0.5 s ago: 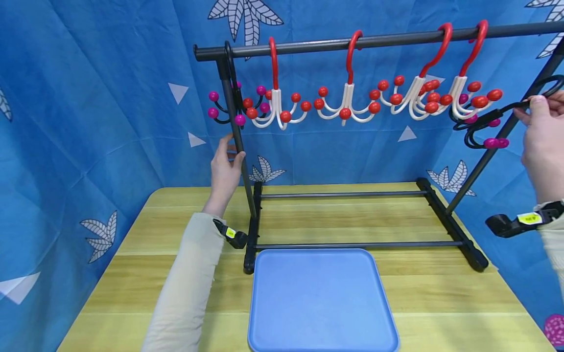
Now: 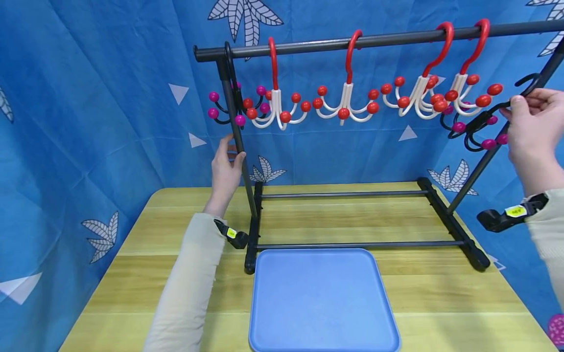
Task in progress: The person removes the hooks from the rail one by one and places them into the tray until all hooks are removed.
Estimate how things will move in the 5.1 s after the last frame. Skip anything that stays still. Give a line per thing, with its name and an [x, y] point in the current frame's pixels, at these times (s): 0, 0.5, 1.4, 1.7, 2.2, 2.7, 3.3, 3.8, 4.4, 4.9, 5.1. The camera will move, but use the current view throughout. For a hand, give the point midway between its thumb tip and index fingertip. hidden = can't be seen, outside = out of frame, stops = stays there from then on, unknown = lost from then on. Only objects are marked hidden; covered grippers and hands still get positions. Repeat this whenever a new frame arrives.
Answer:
black hook with magenta balls: hidden [457, 152] [408, 198] [396, 212] [383, 236] [371, 253] [362, 264] stops

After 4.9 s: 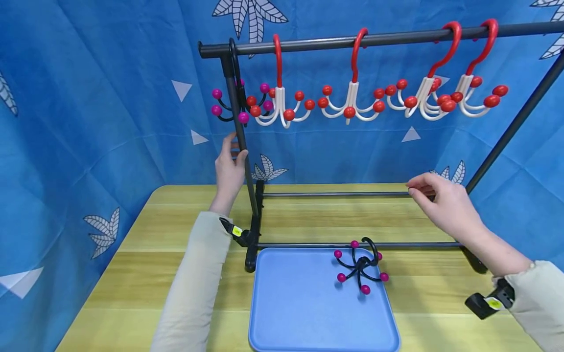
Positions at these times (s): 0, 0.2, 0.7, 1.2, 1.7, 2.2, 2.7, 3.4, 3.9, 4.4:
red and white hook: [464, 84] [464, 84] [464, 84] [464, 84] [465, 84] [472, 83] [478, 83] [488, 80] [496, 76] [504, 72]
right hand: [408, 189] [421, 167] [460, 107] [491, 56] [479, 52] [489, 49] [499, 49] [512, 47] [520, 44] [532, 40]

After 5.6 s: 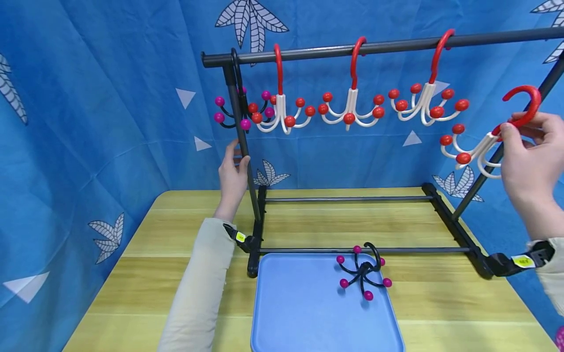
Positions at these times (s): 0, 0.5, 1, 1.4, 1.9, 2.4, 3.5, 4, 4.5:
red and white hook: [486, 145] [455, 175] [416, 192] [384, 210] [352, 234] [334, 255] [327, 273] [330, 271] [331, 271]
right hand: [511, 118] [475, 150] [429, 172] [392, 192] [358, 219] [336, 241] [327, 264] [331, 265] [336, 263]

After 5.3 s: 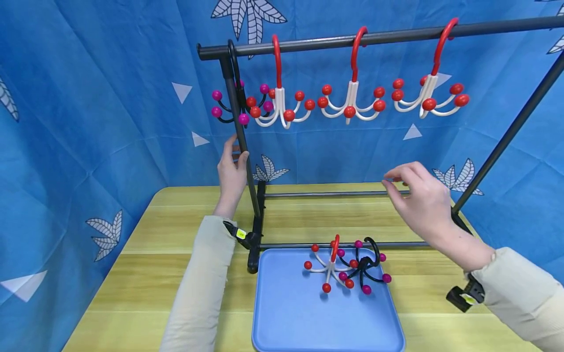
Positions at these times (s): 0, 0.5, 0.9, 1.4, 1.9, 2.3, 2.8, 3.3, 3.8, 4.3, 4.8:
red and white hook: [430, 86] [430, 86] [430, 86] [430, 86] [429, 85] [434, 80] [436, 83] [420, 134] [372, 183] [337, 209] [309, 234]
right hand: [385, 180] [426, 113] [446, 68] [440, 52] [433, 50] [445, 41] [452, 38] [427, 97] [378, 157] [338, 191] [308, 216]

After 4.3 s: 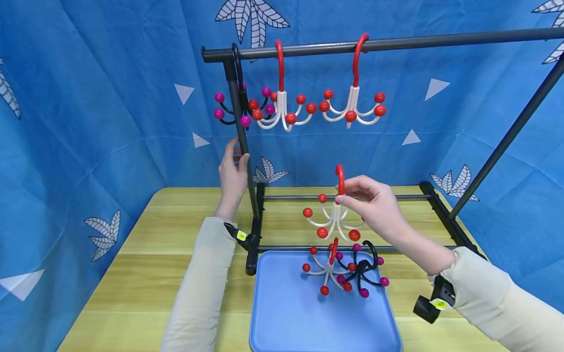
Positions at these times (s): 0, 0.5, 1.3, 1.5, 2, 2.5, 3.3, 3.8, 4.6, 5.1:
red and white hook: [337, 212] [310, 236] [292, 265] stops
red and white hook: [353, 98] [353, 98] [353, 98] [353, 98] [353, 98] [353, 98] [353, 98] [352, 98] [363, 88] [378, 89]
right hand: [339, 194] [309, 219] [290, 251] [290, 254] [293, 264] [308, 228] [352, 90] [354, 60] [374, 43] [399, 39]

